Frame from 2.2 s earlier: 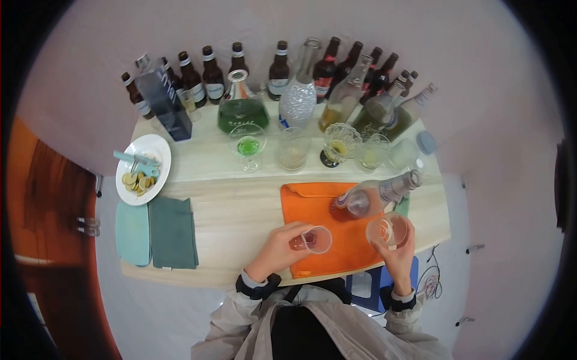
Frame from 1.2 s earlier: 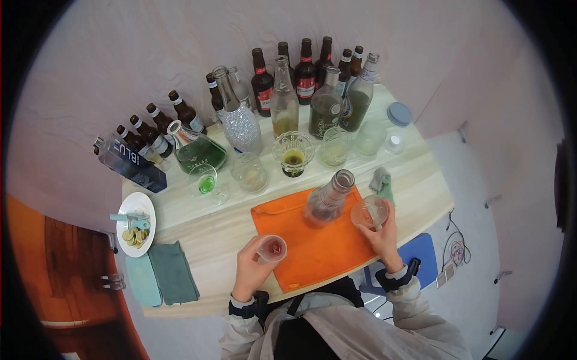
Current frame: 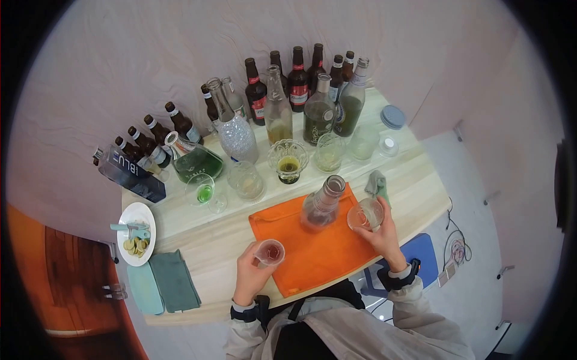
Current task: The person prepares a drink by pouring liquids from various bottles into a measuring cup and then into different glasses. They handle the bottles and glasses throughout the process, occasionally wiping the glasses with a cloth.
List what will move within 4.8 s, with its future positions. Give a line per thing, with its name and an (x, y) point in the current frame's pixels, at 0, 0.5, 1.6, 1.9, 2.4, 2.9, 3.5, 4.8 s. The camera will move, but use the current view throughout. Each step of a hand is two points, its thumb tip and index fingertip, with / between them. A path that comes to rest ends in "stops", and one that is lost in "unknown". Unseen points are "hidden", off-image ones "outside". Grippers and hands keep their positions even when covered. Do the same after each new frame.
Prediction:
clear stemmed glass: (365, 216) (366, 216) (396, 174) (340, 243) (335, 250) (330, 253) (345, 245) (406, 143)
right hand: (355, 230)/(377, 196) (355, 229)/(375, 199) (388, 185)/(408, 160) (339, 265)/(356, 230) (347, 262)/(352, 235) (346, 269)/(346, 244) (366, 258)/(358, 235) (398, 146)/(405, 139)

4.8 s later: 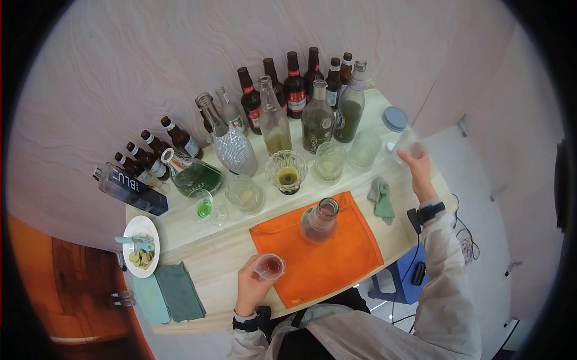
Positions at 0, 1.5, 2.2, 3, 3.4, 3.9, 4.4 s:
small clear plastic measuring cup: hidden (300, 275) (385, 190) (358, 182) stops
clear stemmed glass: (408, 148) (391, 155) stops
right hand: (401, 152)/(407, 143) (307, 288)/(309, 263) (382, 207)/(394, 176) (384, 191)/(373, 158) unknown

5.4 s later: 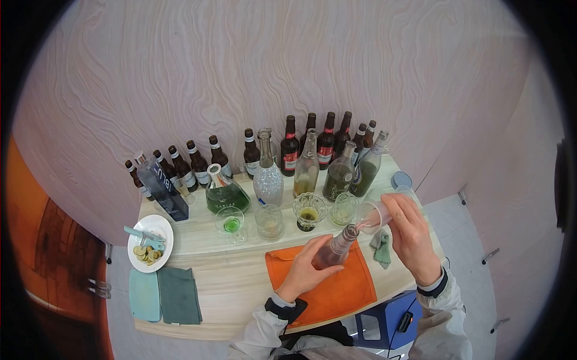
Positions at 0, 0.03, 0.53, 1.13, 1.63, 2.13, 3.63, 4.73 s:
small clear plastic measuring cup: (371, 216) (372, 216) (370, 216) (371, 216) (370, 216) (370, 216) (365, 221) (360, 224)
right hand: (392, 220)/(386, 197) (392, 220)/(386, 197) (392, 218)/(386, 196) (395, 221)/(386, 197) (397, 222)/(386, 197) (398, 222)/(386, 197) (388, 222)/(373, 203) (379, 225)/(364, 209)

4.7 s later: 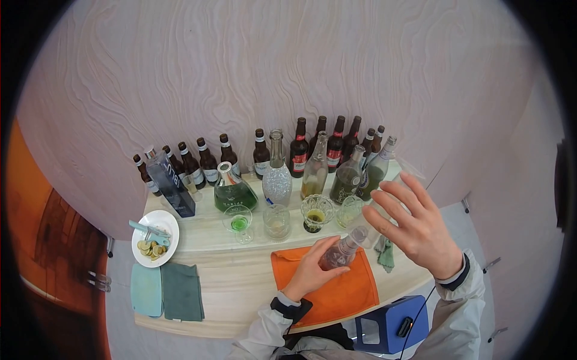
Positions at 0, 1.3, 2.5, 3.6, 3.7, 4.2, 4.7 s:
small clear plastic measuring cup: (370, 225) (376, 220) (333, 297) (292, 274) (291, 275) stops
clear bottle of red liquid: (341, 252) hidden (341, 252) (464, 188) (458, 165) (405, 171) (401, 173)
right hand: (388, 227)/(375, 210) (404, 220)/(387, 199) (334, 314)/(344, 290) (484, 158)/(478, 167) (472, 132)/(466, 142) (412, 137)/(410, 147) (408, 143)/(407, 151)

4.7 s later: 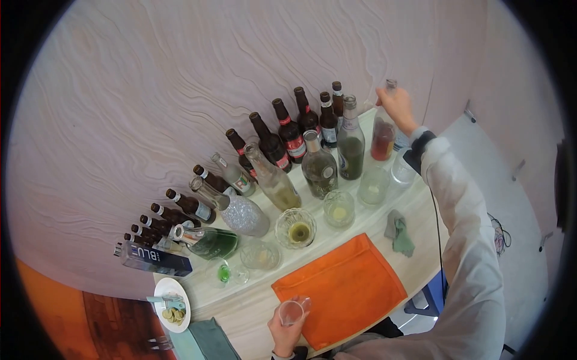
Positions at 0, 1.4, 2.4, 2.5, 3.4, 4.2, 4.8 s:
small clear plastic measuring cup: (291, 312) (296, 305) stops
frosted textured glass tumbler: (373, 186) (322, 290) (284, 312) (282, 313) (281, 312) (380, 197) (374, 190)
right hand: (377, 89)/(381, 99) (330, 299)/(320, 273) (315, 309)/(276, 308) (313, 309)/(275, 310) (317, 307)/(278, 307) (377, 203)/(391, 178) (368, 198)/(384, 170)

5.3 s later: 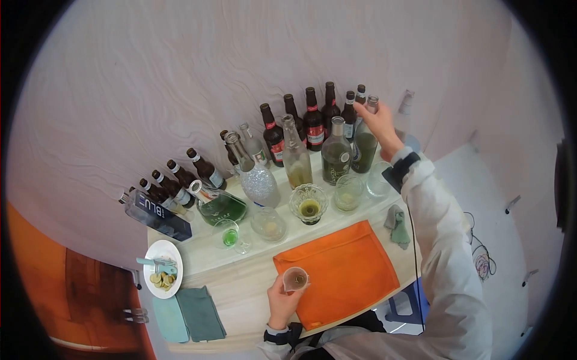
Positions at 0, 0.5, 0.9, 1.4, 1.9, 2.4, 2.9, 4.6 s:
small clear plastic measuring cup: (295, 280) (296, 279) (274, 282) (274, 302) (313, 311) (354, 238) (335, 232) (330, 236)
clear long-necked bottle of dark green liquid: (364, 142) (376, 122) (358, 226) (308, 274) (306, 272) (312, 269) (311, 267) hidden
left hand: (307, 284)/(297, 272) (306, 284)/(297, 272) (292, 289)/(277, 274) (286, 308)/(268, 291) (323, 319)/(307, 299) (329, 280)/(298, 250) (329, 280)/(303, 249) unknown
right hand: (355, 105)/(362, 108) (378, 71)/(378, 88) (348, 179)/(357, 206) (288, 255)/(302, 267) (318, 323)/(318, 301) (367, 251)/(367, 228) (361, 235)/(348, 216) (363, 227)/(342, 213)

